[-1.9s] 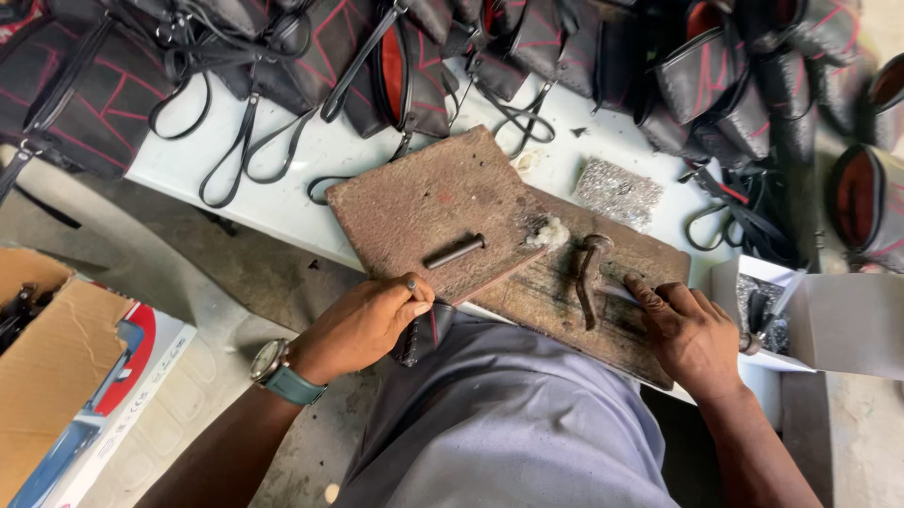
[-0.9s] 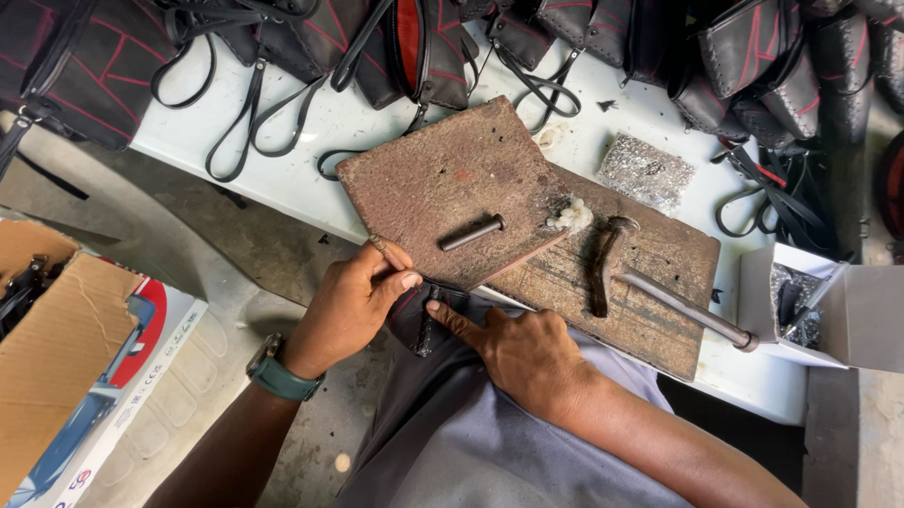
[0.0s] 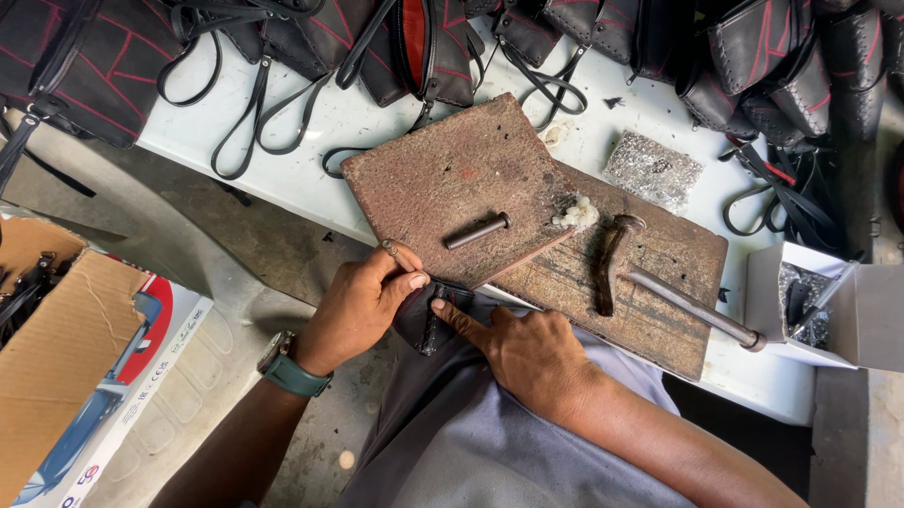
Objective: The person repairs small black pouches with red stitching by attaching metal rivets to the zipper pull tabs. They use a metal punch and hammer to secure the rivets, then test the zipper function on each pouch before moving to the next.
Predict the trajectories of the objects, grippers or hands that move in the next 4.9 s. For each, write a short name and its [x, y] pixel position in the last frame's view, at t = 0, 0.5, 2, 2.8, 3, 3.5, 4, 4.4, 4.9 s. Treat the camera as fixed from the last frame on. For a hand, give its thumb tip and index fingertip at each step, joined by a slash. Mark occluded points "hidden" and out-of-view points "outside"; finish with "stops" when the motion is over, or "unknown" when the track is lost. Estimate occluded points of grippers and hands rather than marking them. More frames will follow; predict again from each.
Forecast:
black pouch with red stitching: [428, 319] [430, 315] [434, 315] [438, 316] [436, 320] [422, 318] [410, 329] [535, 185] [551, 154]
metal hammer: [651, 282] [651, 282] [546, 237] [677, 275] stops
short metal punch: [476, 230] [476, 230] [476, 230] [476, 230] [471, 221] [452, 230] [466, 229] stops
left hand: [423, 277]/[414, 268] [420, 280]/[414, 275] [424, 284]/[422, 278] [442, 261]/[432, 252] [438, 259]/[427, 249] [406, 248]/[404, 226] [379, 259]/[384, 243] [495, 304]/[468, 185] [533, 126]/[521, 104]
right hand: [491, 345]/[439, 302] [556, 327]/[563, 304] [600, 257]/[592, 228] [501, 283]/[499, 239] [429, 253]/[427, 237] [464, 270]/[476, 207] [404, 314]/[396, 281] [608, 175]/[594, 168] [674, 154]/[667, 152]

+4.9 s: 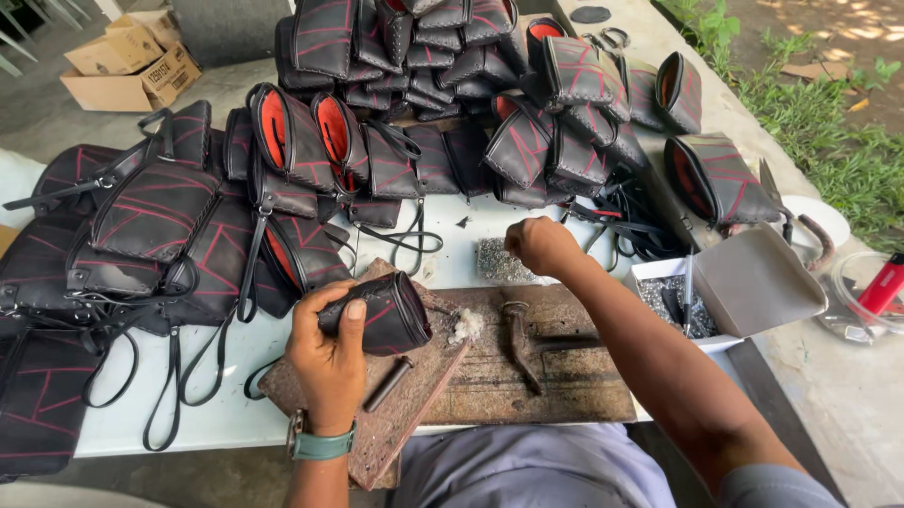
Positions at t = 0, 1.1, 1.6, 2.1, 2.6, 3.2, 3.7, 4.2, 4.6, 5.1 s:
black pouch with red stitching: [381, 315] [415, 318] [401, 317] [438, 314] [438, 302] [407, 332] [396, 336] [401, 323] [433, 316] [436, 321]
left hand: [356, 305]/[342, 293] [420, 312]/[395, 289] [402, 305]/[378, 283] [433, 294]/[415, 276] [446, 299]/[412, 276] [406, 321]/[388, 296] [400, 328]/[380, 301] [403, 319]/[379, 297] [430, 317]/[404, 294] [430, 319]/[406, 294]
right hand: [513, 245]/[509, 245] [524, 253]/[518, 249] [508, 255]/[505, 248] [475, 305]/[488, 282] [474, 316]/[494, 293] [507, 257]/[515, 252] [510, 251]/[514, 247] [505, 242]/[500, 241] [475, 293]/[474, 278] [471, 307]/[468, 288]

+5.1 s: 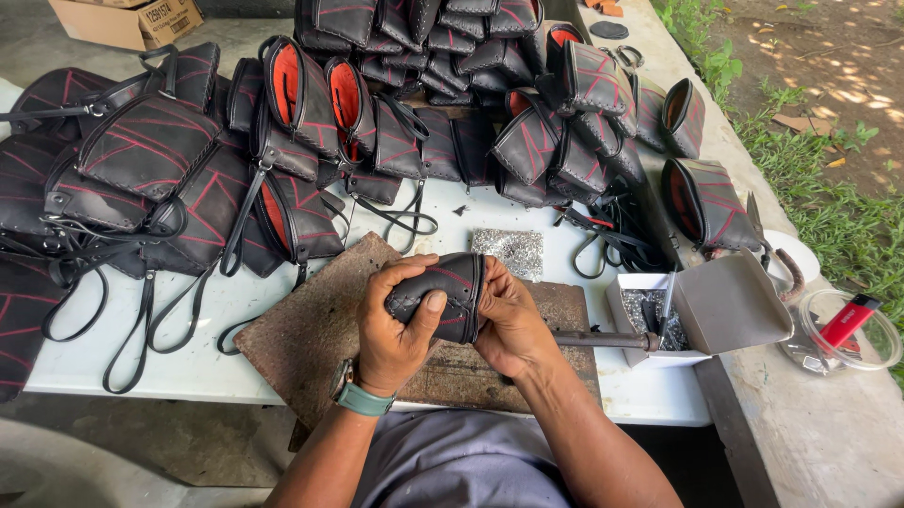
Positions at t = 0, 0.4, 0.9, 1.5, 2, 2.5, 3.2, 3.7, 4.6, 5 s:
black pouch with red stitching: [442, 296] [438, 289] [470, 330] [448, 312] [419, 316] [412, 321] [424, 288] [414, 262] [429, 270] [430, 270]
black wrist strap: hidden hidden hidden [596, 236] [582, 243] [549, 228] [576, 250] [548, 276] [450, 313] [449, 307]
left hand: [439, 293]/[418, 265] [437, 289]/[411, 264] [489, 306]/[475, 299] [479, 387]/[464, 376] [448, 377]/[433, 366] [447, 387]/[421, 370] [415, 316]/[421, 309] [394, 286]/[398, 288] [430, 303]/[435, 306] [439, 304]/[440, 306]
right hand: [480, 288]/[477, 269] [484, 288]/[484, 269] [501, 342]/[507, 313] [651, 280]/[652, 272] [576, 223]/[585, 209] [557, 238]/[542, 215] [576, 195]/[576, 195] [558, 222]/[558, 223] [456, 296]/[483, 302] [451, 302]/[473, 308]

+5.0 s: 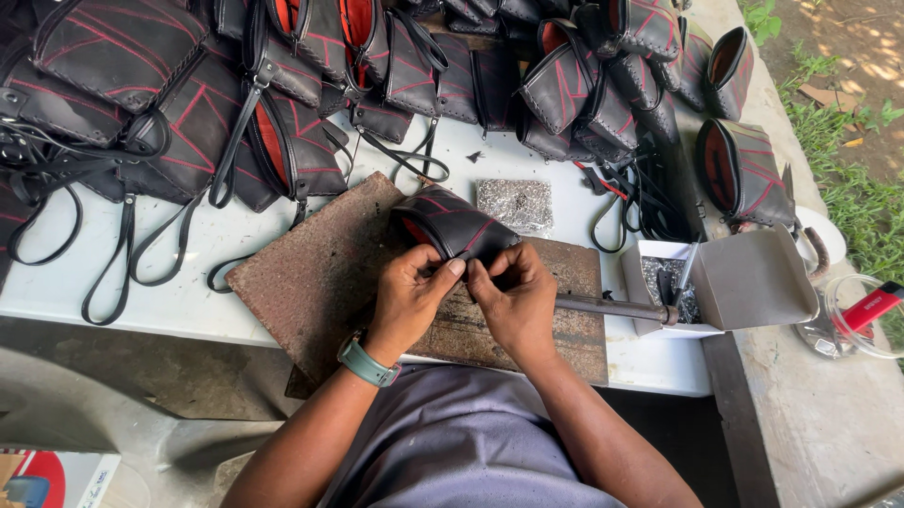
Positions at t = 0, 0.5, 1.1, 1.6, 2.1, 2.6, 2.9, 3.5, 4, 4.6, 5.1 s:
black pouch with red stitching: [452, 229] [452, 232] [438, 237] [431, 239] [413, 237] [413, 240] [411, 238] [417, 234] [427, 241] [491, 232] [478, 217]
black wrist strap: [472, 271] [466, 290] [481, 316] [487, 326] [441, 312] [435, 313] [434, 312] [443, 309] [452, 314] [524, 320] [524, 314]
left hand: [460, 267]/[459, 269] [456, 273]/[458, 268] [460, 285]/[460, 275] [462, 293]/[446, 293] [400, 261]/[410, 237] [397, 258]/[404, 232] [394, 257]/[402, 230] [401, 250]/[408, 225] [418, 251]/[427, 235] [493, 260]/[498, 247] [498, 271]/[497, 265]
right hand: [472, 265]/[495, 274] [470, 279]/[486, 275] [470, 284]/[493, 271] [471, 292]/[482, 282] [691, 237]/[691, 229] [678, 280]/[668, 276] [670, 289]/[653, 280] [659, 275]/[644, 276] [654, 280]/[647, 276] [631, 265]/[630, 255] [523, 280]/[551, 251]

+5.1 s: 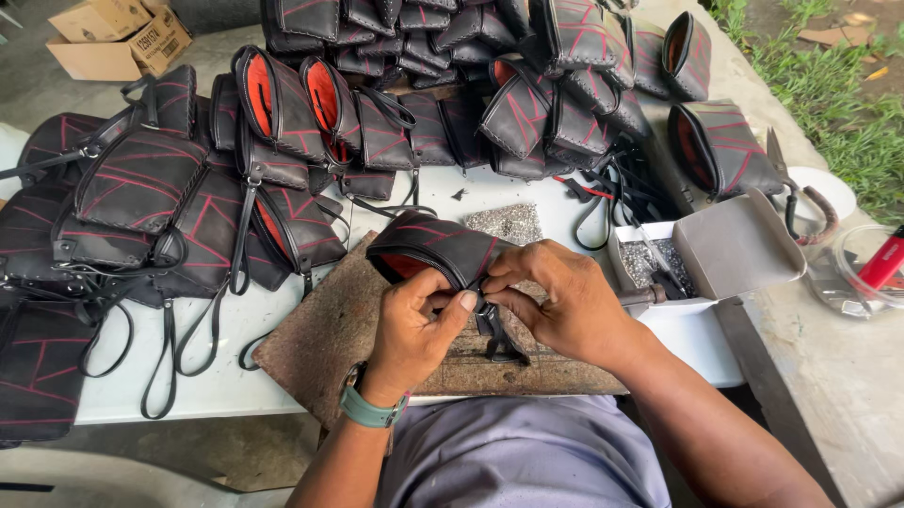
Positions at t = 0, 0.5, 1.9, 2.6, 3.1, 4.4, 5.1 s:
black pouch with red stitching: [438, 254] [422, 263] [434, 320] [456, 300] [468, 297] [465, 282] [454, 313]
black wrist strap: [496, 333] [502, 343] [502, 359] [459, 379] [461, 414] [419, 223] [438, 231]
left hand: [470, 298]/[471, 292] [481, 312]/[470, 307] [486, 329]/[488, 327] [446, 319]/[455, 303] [443, 305]/[452, 303] [442, 276]/[449, 271] [443, 287]/[450, 288]
right hand: [493, 302]/[506, 270] [504, 310]/[508, 274] [498, 326]/[505, 282] [476, 341]/[474, 287] [472, 390]/[448, 387] [463, 269]/[473, 235] [461, 298]/[462, 283]

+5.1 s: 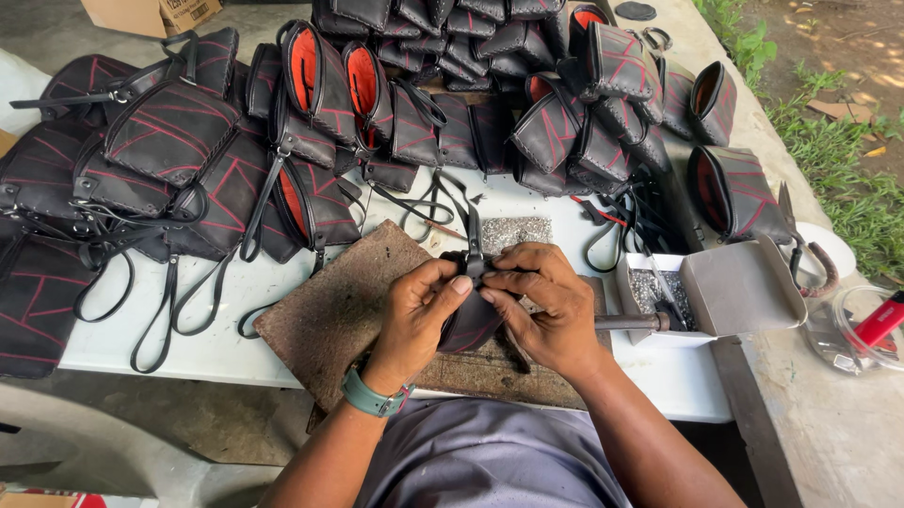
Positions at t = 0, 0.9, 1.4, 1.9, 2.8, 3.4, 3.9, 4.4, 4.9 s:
black pouch with red stitching: [473, 308] [468, 278] [461, 278] [458, 279] [450, 281] [487, 270] [498, 259] [478, 248] [493, 289]
black wrist strap: [470, 226] [464, 224] [423, 216] [425, 219] [412, 230] [455, 207] [479, 203] [460, 209] [494, 242]
left hand: [465, 282]/[470, 284] [457, 291]/[452, 288] [434, 284]/[433, 284] [429, 287]/[435, 276] [420, 276]/[425, 268] [467, 256]/[457, 259] [484, 272]/[484, 260] [489, 279]/[481, 268] [504, 325]/[494, 322]
right hand: [484, 293]/[489, 279] [486, 279]/[491, 266] [658, 288]/[655, 291] [673, 292]/[673, 296] [670, 286]/[676, 281] [617, 268]/[611, 258] [503, 279]/[535, 244] [504, 277]/[539, 247] [518, 317]/[545, 249]

